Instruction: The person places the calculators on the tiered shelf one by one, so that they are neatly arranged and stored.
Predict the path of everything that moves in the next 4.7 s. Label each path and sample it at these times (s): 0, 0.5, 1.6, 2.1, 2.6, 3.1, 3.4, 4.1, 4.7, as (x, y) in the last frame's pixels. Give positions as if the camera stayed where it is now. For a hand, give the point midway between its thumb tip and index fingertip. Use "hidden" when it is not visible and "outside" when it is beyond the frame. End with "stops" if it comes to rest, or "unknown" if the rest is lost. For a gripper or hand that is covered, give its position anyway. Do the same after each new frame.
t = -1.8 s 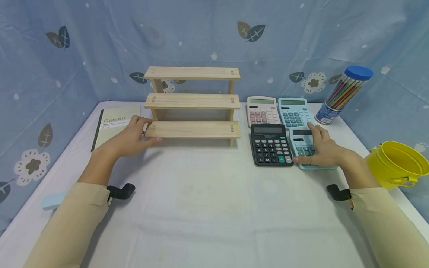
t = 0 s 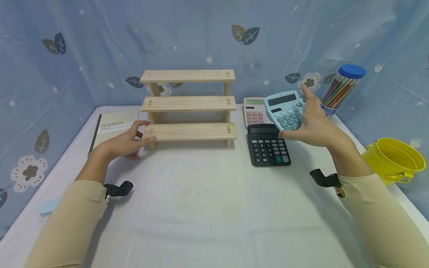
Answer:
light blue calculator: (288, 113) (268, 104) (221, 75) (205, 72) (205, 71) (199, 70) (192, 69) (172, 70) (171, 69)
right hand: (293, 109) (273, 99) (222, 72) (203, 72) (199, 74) (196, 77) (191, 77) (173, 77) (170, 76)

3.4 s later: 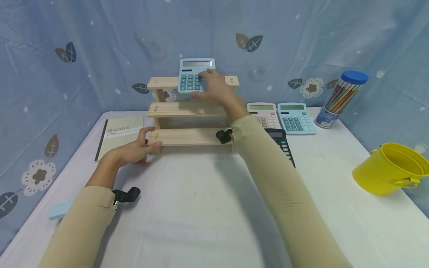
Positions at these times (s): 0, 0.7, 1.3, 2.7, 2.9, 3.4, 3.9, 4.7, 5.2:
light blue calculator: (196, 75) (178, 76) stops
black calculator: (282, 144) (282, 144) (282, 144) (282, 144) (282, 144) (282, 144) (282, 144) (270, 148) (275, 149)
right hand: (195, 83) (179, 83) (176, 82) (216, 97) (231, 99) (252, 113) (263, 125) (262, 140) (273, 150)

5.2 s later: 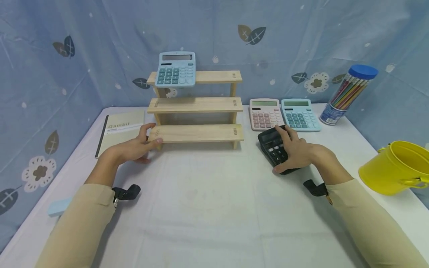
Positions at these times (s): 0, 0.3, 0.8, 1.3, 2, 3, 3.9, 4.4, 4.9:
black calculator: (280, 149) (281, 146) (286, 133) (279, 118) (261, 97) (235, 78) (221, 71) (216, 70) (214, 68)
right hand: (276, 148) (281, 142) (289, 128) (282, 113) (263, 93) (236, 74) (215, 73) (217, 69) (213, 67)

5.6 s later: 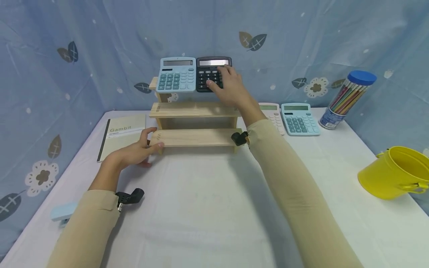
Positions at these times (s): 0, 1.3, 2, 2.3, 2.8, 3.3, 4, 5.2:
right hand: (214, 71) (258, 89) (277, 97) (286, 101) (292, 104) (293, 112) (297, 118) (302, 109)

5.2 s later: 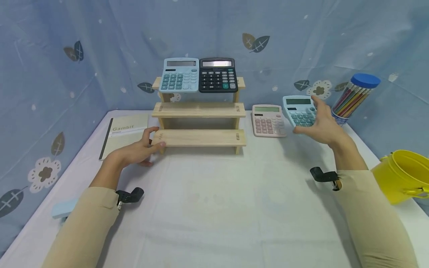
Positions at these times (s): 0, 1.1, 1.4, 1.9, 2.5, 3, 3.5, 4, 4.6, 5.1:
light blue calculator: (302, 114) (277, 112) (265, 116) (241, 119) (224, 120) (215, 116) (208, 111) (202, 109) (195, 109) (189, 107)
right hand: (305, 111) (281, 115) (268, 118) (245, 122) (227, 121) (218, 118) (210, 113) (202, 109) (200, 110) (194, 108)

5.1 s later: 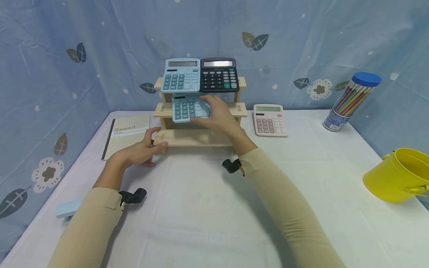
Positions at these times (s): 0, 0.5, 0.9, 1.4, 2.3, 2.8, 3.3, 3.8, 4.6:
light blue calculator: (191, 106) (183, 105) stops
right hand: (195, 108) (191, 107) (188, 105) (188, 107) (214, 118) (238, 116) (253, 114) (260, 114) (262, 116)

